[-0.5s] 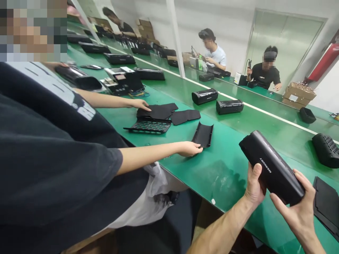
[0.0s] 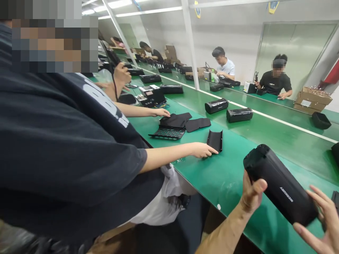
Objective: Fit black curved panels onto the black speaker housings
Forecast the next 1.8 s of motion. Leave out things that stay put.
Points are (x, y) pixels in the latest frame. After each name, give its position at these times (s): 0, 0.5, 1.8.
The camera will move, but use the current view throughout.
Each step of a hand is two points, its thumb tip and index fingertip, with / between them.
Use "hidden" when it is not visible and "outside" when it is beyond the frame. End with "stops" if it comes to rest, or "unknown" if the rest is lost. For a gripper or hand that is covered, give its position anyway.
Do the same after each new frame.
black cylindrical speaker housing: (281, 186) (291, 195) (288, 207)
left hand: (266, 183)/(261, 155) (285, 211)/(276, 166) (263, 190)/(260, 168)
right hand: (300, 221)/(310, 193) (295, 207)/(311, 184) (312, 225)/(306, 204)

